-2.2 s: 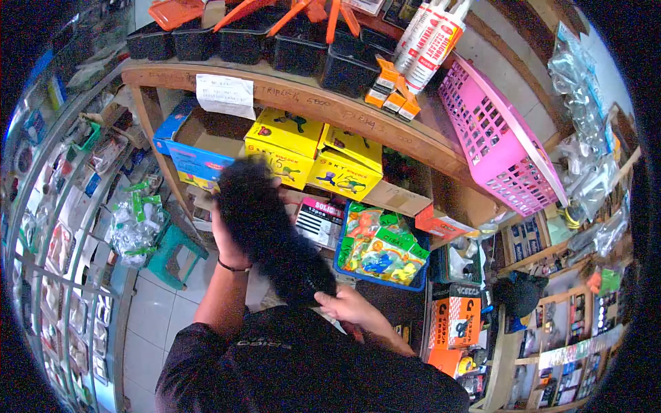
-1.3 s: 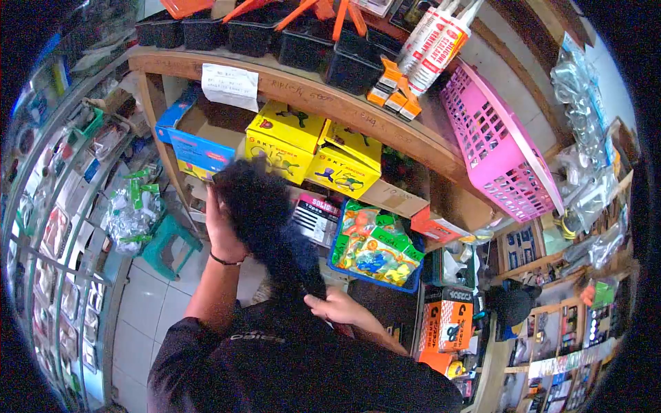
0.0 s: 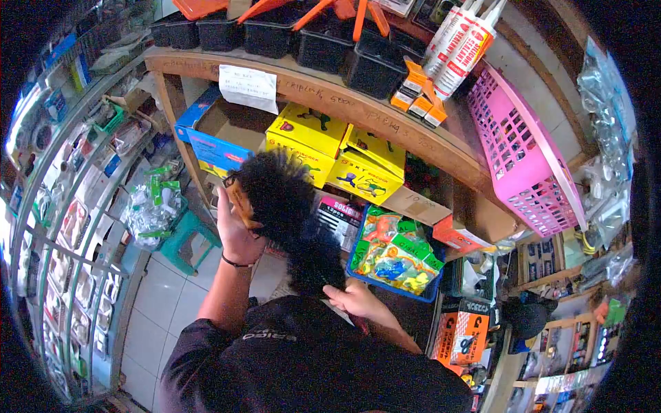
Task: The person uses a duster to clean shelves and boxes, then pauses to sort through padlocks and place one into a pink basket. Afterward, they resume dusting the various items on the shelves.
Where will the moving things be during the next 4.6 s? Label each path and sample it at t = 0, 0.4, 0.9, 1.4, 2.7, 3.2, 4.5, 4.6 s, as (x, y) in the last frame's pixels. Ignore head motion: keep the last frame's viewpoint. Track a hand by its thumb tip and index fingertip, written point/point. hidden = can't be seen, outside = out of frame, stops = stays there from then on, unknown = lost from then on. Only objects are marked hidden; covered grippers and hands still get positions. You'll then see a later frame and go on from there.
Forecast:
black feather duster with pink handle: (303, 237) (289, 255) (320, 250) (326, 244) (317, 246) (323, 240) (304, 250) (321, 237)
orange carded padlock packs: (242, 202) (251, 201) (263, 200) (274, 199) (261, 207) (268, 201) (273, 202) (274, 203)
left hand: (234, 185)/(259, 170) (256, 191)/(280, 170) (263, 180)/(297, 167) (262, 181)/(296, 169) (242, 186)/(277, 170) (257, 180)/(294, 168) (260, 181)/(307, 176) (251, 183)/(284, 171)
right hand: (324, 289)/(330, 301) (327, 303)/(339, 312) (338, 305)/(338, 314) (335, 304)/(338, 314) (336, 302)/(338, 311) (342, 298)/(345, 313) (336, 301)/(339, 308) (335, 299)/(337, 307)

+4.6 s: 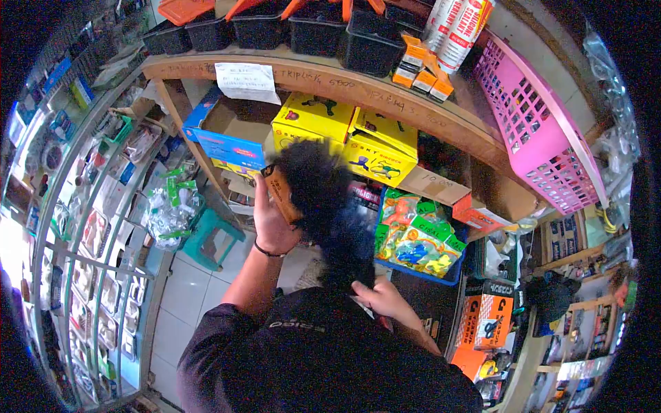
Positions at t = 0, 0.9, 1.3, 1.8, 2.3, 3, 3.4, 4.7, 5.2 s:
black feather duster with pink handle: (336, 224) (311, 247) (329, 242) (337, 228) (342, 221) (305, 236) (335, 225) (309, 230) (264, 232)
orange carded padlock packs: (282, 193) (306, 181) (296, 187) (283, 194) (285, 182) (307, 175) (282, 182) hidden (242, 187)
left hand: (257, 176)/(290, 161) (293, 170)/(323, 164) (266, 172)/(300, 155) (258, 167)/(304, 150) (258, 160)/(303, 143) (283, 167)/(329, 154) (272, 165)/(310, 149) (253, 177)/(273, 169) (208, 178)/(236, 162)
right hand: (352, 287)/(355, 294) (358, 287)/(363, 295) (358, 294)/(363, 300) (356, 283)/(357, 289) (355, 276)/(360, 290) (347, 287)/(357, 295) (353, 284)/(362, 297) (325, 296)/(333, 310) (283, 288)/(294, 304)

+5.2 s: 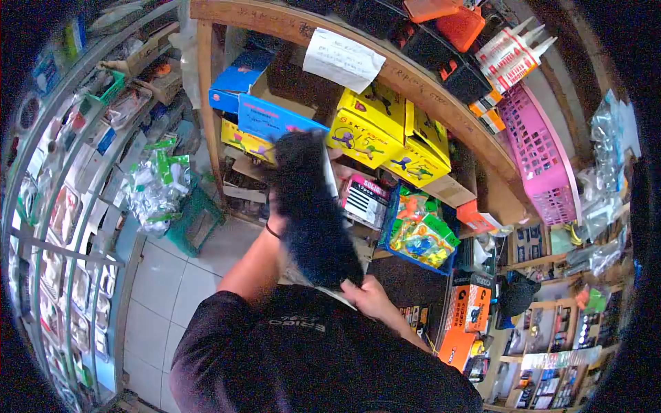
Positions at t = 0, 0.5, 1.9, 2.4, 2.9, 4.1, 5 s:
black feather duster with pink handle: (315, 222) (303, 227) (355, 226) (364, 225) (391, 220) (403, 221) (418, 223)
orange carded padlock packs: (328, 173) (312, 169) hidden (415, 182) (444, 174) hidden (430, 195)
left hand: (284, 157)/(321, 144) (291, 159)/(321, 152) (363, 187)/(387, 166) (413, 169)/(419, 166) (448, 180)/(449, 179) (436, 176)/(450, 173) (436, 177)/(439, 168)
right hand: (342, 281)/(348, 297) (332, 286)/(335, 293) (382, 279)/(381, 285) (396, 279)/(391, 278) (412, 273)/(403, 261) (417, 278)/(407, 265) (414, 274)/(406, 267)

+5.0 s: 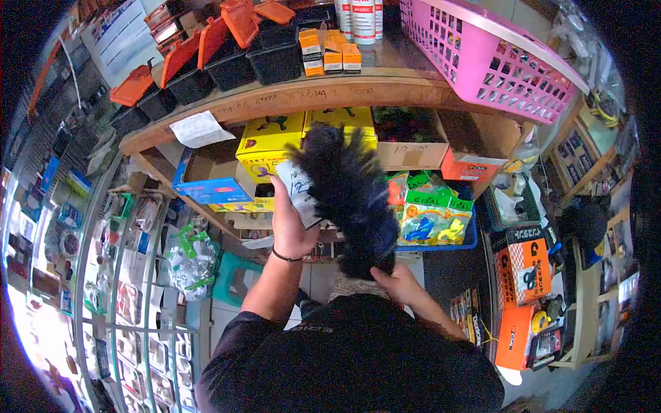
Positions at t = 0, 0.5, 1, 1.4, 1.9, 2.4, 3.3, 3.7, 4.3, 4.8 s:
black feather duster with pink handle: (358, 215) (351, 214) (341, 217) (332, 224) (347, 221) (352, 216) (348, 218) (330, 234) (329, 230) (308, 226)
orange carded padlock packs: (297, 192) (289, 194) (294, 191) (295, 196) (297, 202) (297, 196) (312, 204) (337, 173) (326, 171) (310, 172)
left hand: (280, 176)/(302, 158) (259, 177)/(285, 154) (282, 174)/(309, 154) (277, 175)/(302, 150) (269, 177)/(292, 153) (270, 178)/(305, 152) (290, 168)/(320, 149) (331, 177)/(348, 160) (295, 179)/(323, 161) (284, 167)/(312, 154)
right hand: (371, 272)/(369, 266) (369, 276)/(367, 264) (374, 276)/(373, 269) (368, 280)/(365, 267) (371, 283)/(371, 277) (367, 283)/(363, 270) (370, 278)/(370, 267) (372, 280)/(372, 272) (367, 284)/(365, 273) (348, 281)/(346, 276)

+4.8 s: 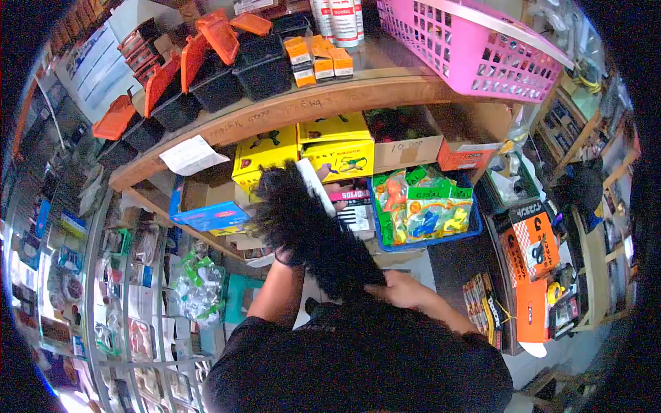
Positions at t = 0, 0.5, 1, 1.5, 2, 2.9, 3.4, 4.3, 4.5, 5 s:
black feather duster with pink handle: (318, 240) (312, 167) (321, 196) (313, 188) (305, 179) stops
orange carded padlock packs: (315, 186) (225, 210) (217, 202) (218, 157) (198, 47) hidden hidden outside stops
left hand: (288, 185)/(314, 167) (207, 194)/(216, 182) (225, 214)/(219, 187) (228, 169)/(207, 137) (170, 57)/(164, 29) unknown
right hand: (367, 288)/(363, 283) (308, 206)/(318, 214) (277, 147)/(282, 139) (239, 187)/(241, 158) (193, 67)/(189, 42) unknown

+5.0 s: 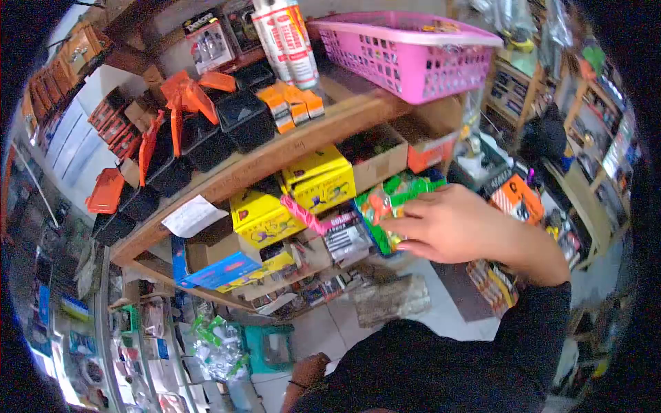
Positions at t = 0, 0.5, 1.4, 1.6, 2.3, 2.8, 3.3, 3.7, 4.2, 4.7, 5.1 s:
purple and yellow padlock packs: hidden hidden hidden (358, 68) (358, 68) (358, 68) (358, 68) (355, 73) (369, 52) (368, 48) (378, 43)
left hand: (323, 362)/(324, 359) (347, 366)/(345, 366) (362, 306)/(360, 303) (405, 247)/(400, 251) outside (366, 35)/(360, 34) (366, 39)/(362, 37) (357, 56)/(359, 51) (377, 43)/(374, 44) (366, 37)/(365, 32) (381, 38)/(383, 37)
right hand: (411, 241)/(397, 222) (459, 328)/(455, 301) (476, 129)/(474, 115) (485, 47)/(481, 40) (446, 13)/(443, 11) (444, 12)/(446, 17) outside/(419, 1) (397, 14)/(399, 17) (398, 15)/(398, 16) (402, 13)/(400, 15) (406, 24)/(406, 25)

